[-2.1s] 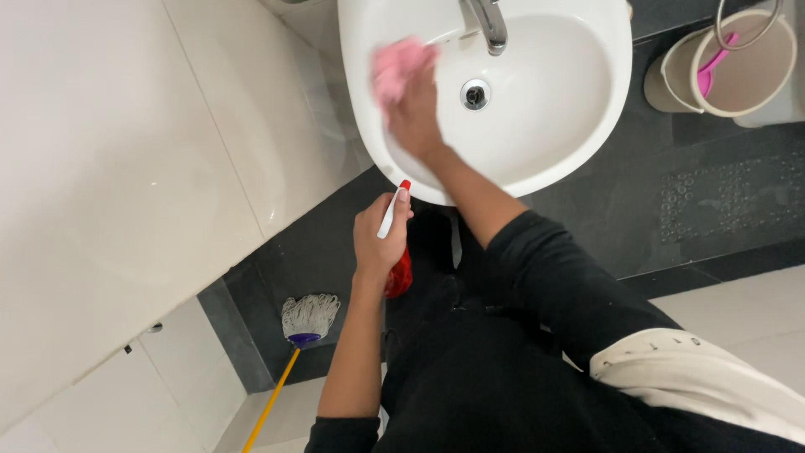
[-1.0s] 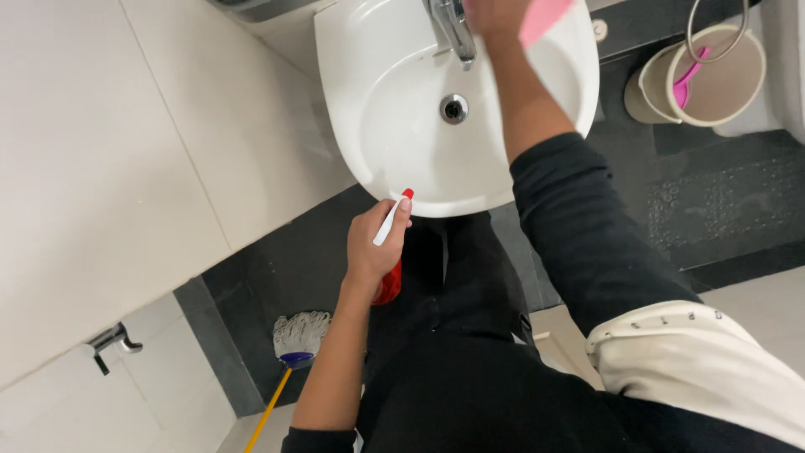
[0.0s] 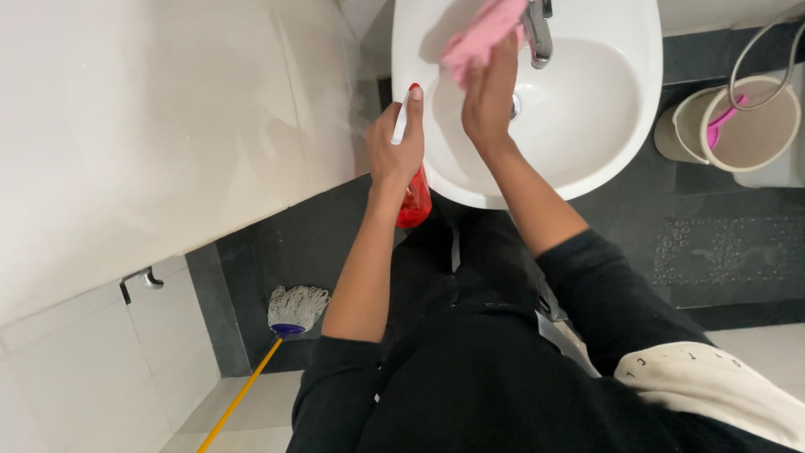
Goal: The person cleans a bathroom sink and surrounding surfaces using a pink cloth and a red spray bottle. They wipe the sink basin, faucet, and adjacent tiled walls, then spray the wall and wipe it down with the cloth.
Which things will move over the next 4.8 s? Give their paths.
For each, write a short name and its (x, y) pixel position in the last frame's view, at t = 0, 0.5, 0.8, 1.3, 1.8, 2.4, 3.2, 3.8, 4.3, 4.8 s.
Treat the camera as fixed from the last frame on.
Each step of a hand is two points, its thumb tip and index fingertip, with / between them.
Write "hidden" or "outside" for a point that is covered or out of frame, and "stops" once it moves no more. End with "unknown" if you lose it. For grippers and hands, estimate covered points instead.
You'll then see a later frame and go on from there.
pink cloth: (483, 38) (467, 19) (413, 68) (378, 101) (395, 23) (427, 23) outside outside outside (504, 29)
red spray bottle: (411, 179) (403, 180) (399, 211) (392, 206) (400, 215) (384, 176) (386, 190) (383, 198) (386, 199) (397, 201)
left hand: (421, 90)/(413, 126) (407, 104)/(405, 130) (404, 147)/(402, 160) (391, 146)/(395, 156) (398, 156)/(402, 167) (372, 112)/(384, 124) (369, 122)/(382, 136) (373, 133)/(384, 141) (377, 133)/(386, 142) (386, 137)/(396, 146)
right hand: (476, 57)/(490, 27) (436, 20)/outside (423, 81)/(413, 45) (385, 125)/(373, 83) (405, 37)/outside (421, 33)/outside outside outside (487, 3)/outside (456, 35)/(494, 19)

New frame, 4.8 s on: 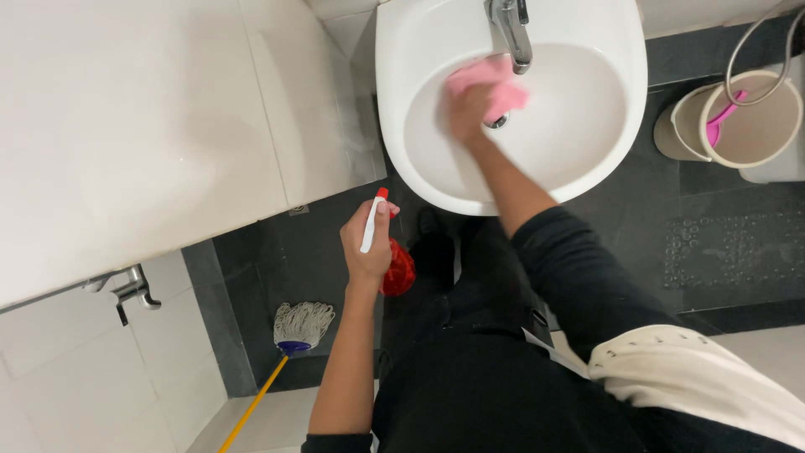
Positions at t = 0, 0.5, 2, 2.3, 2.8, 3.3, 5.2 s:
pink cloth: (491, 86) (523, 82) (551, 90) (474, 191) (405, 153) (406, 153) hidden
red spray bottle: (394, 257) (393, 252) (404, 244) (405, 246) (400, 244) (393, 243) (386, 241)
left hand: (380, 200)/(392, 205) (385, 196)/(395, 201) (410, 191)/(416, 197) (416, 193)/(420, 200) (395, 188)/(404, 193) (389, 187)/(399, 192) (386, 186)/(395, 193)
right hand: (447, 94)/(481, 77) (489, 117)/(498, 83) (513, 132)/(526, 90) (462, 201)/(468, 192) (390, 182)/(392, 157) (398, 186)/(391, 165) unknown

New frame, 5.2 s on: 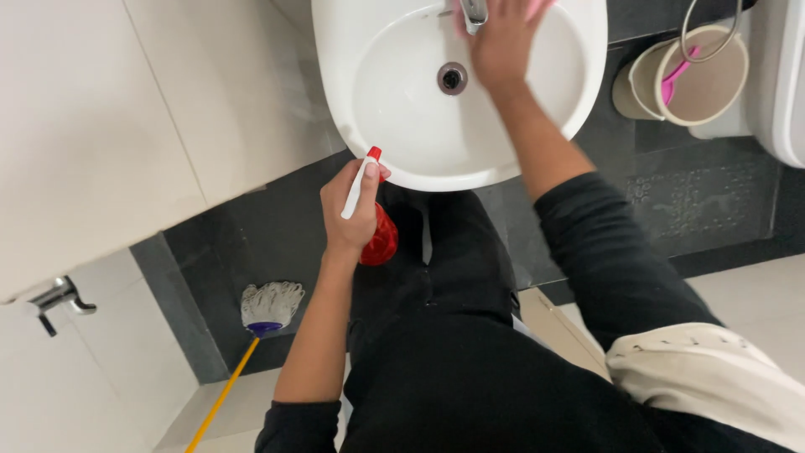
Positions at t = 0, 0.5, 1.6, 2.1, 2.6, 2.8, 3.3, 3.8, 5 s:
pink cloth: hidden (419, 135) (482, 26) (539, 33) (602, 42) (633, 46) (560, 36) (493, 26) (631, 119)
red spray bottle: (375, 224) (376, 228) (404, 233) (413, 221) (406, 208) (413, 205) (428, 210) (436, 221) (528, 65)
left hand: (370, 165)/(381, 172) (371, 166)/(383, 169) (396, 164)/(404, 169) (391, 162)/(400, 165) (386, 157)/(397, 163) (388, 155)/(399, 160) (386, 157)/(399, 159) (400, 162)/(409, 166) (502, 25)/outside

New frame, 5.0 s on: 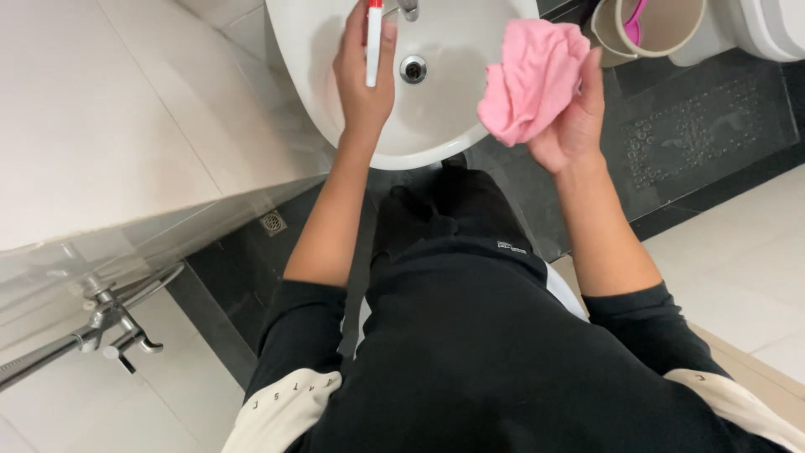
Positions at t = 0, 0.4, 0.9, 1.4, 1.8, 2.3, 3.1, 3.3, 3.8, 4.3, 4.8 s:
pink cloth: (532, 79) (545, 94) (513, 70) (521, 52) (505, 98) (509, 97) (454, 78) (473, 125) (517, 158) (519, 129) (515, 156)
red spray bottle: (375, 45) (439, 57) (405, 88) stops
left hand: (388, 24)/outside (424, 55)/(392, 28) (465, 98)/(439, 78) (466, 75)/(446, 89) (508, 78)/(487, 66) (395, 156)/(428, 125) (392, 116)/(354, 91) (410, 194)/(395, 166) (471, 186)/(472, 178) (545, 184)/(518, 146) (487, 185)/(489, 165)
right hand: (606, 51)/(540, 30) (587, 66)/(555, 50) (547, 44)/(522, 47) (563, 11)/outside (537, 96)/(523, 54) (595, 19)/outside (531, 68)/(528, 14) (562, 103)/(573, 86) (560, 157)/(557, 127) (552, 163)/(550, 135) (550, 172)/(553, 132)

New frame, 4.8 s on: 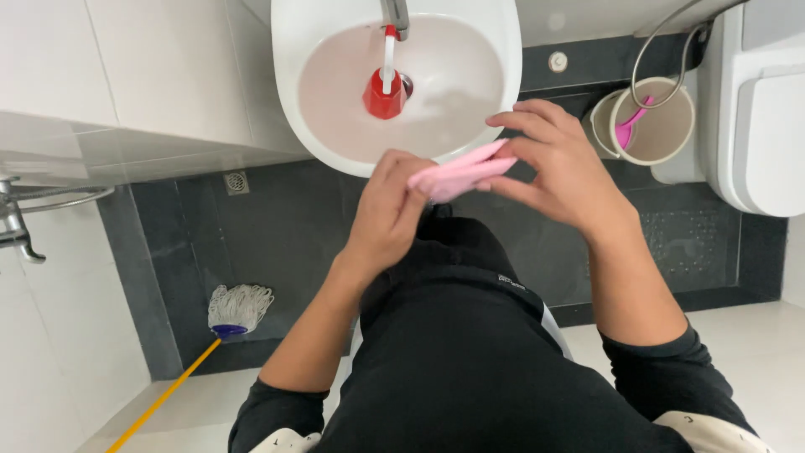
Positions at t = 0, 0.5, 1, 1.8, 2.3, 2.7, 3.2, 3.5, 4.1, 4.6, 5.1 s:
pink cloth: (460, 172) (445, 145) (452, 151) (410, 121) (311, 113) (317, 70) (333, 51) (316, 63) (312, 13) outside (205, 89)
red spray bottle: (386, 84) (386, 84) (386, 84) (386, 84) (386, 84) (386, 84) (386, 84) (386, 84) (317, 81) (280, 79) outside
left hand: (428, 188)/(436, 172) (412, 112)/(414, 98) (430, 147)/(420, 116) (410, 144)/(394, 102) (329, 131)/(306, 91) (333, 103)/(322, 54) (341, 56)/(316, 20) (295, 73)/(260, 44) (339, 65)/(300, 55) (260, 45)/(235, 35) outside
right hand: (485, 199)/(498, 165) (473, 138)/(461, 126) (478, 136)/(465, 113) (435, 144)/(449, 136) (417, 262)/(416, 250) (389, 220)/(395, 210) (412, 63)/(402, 81) (325, 11)/(300, 29) outside outside (136, 14)/(119, 48)

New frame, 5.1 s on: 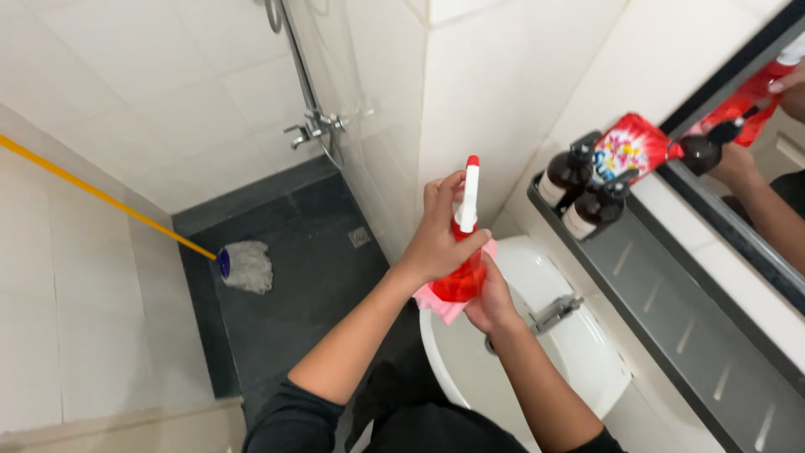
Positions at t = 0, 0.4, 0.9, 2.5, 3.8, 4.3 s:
pink cloth: (453, 292) (481, 166) (500, 51) outside outside hidden
red spray bottle: (462, 249) (420, 145) (425, 61) (431, 108) (424, 106) (418, 104)
left hand: (488, 243)/(467, 175) (445, 96)/(435, 53) outside (434, 58)/(429, 23) (425, 60)/(424, 36) (418, 60)/(417, 50)
right hand: (480, 252)/(455, 242) (477, 162)/(473, 143) (504, 39)/(505, 20) outside outside unknown

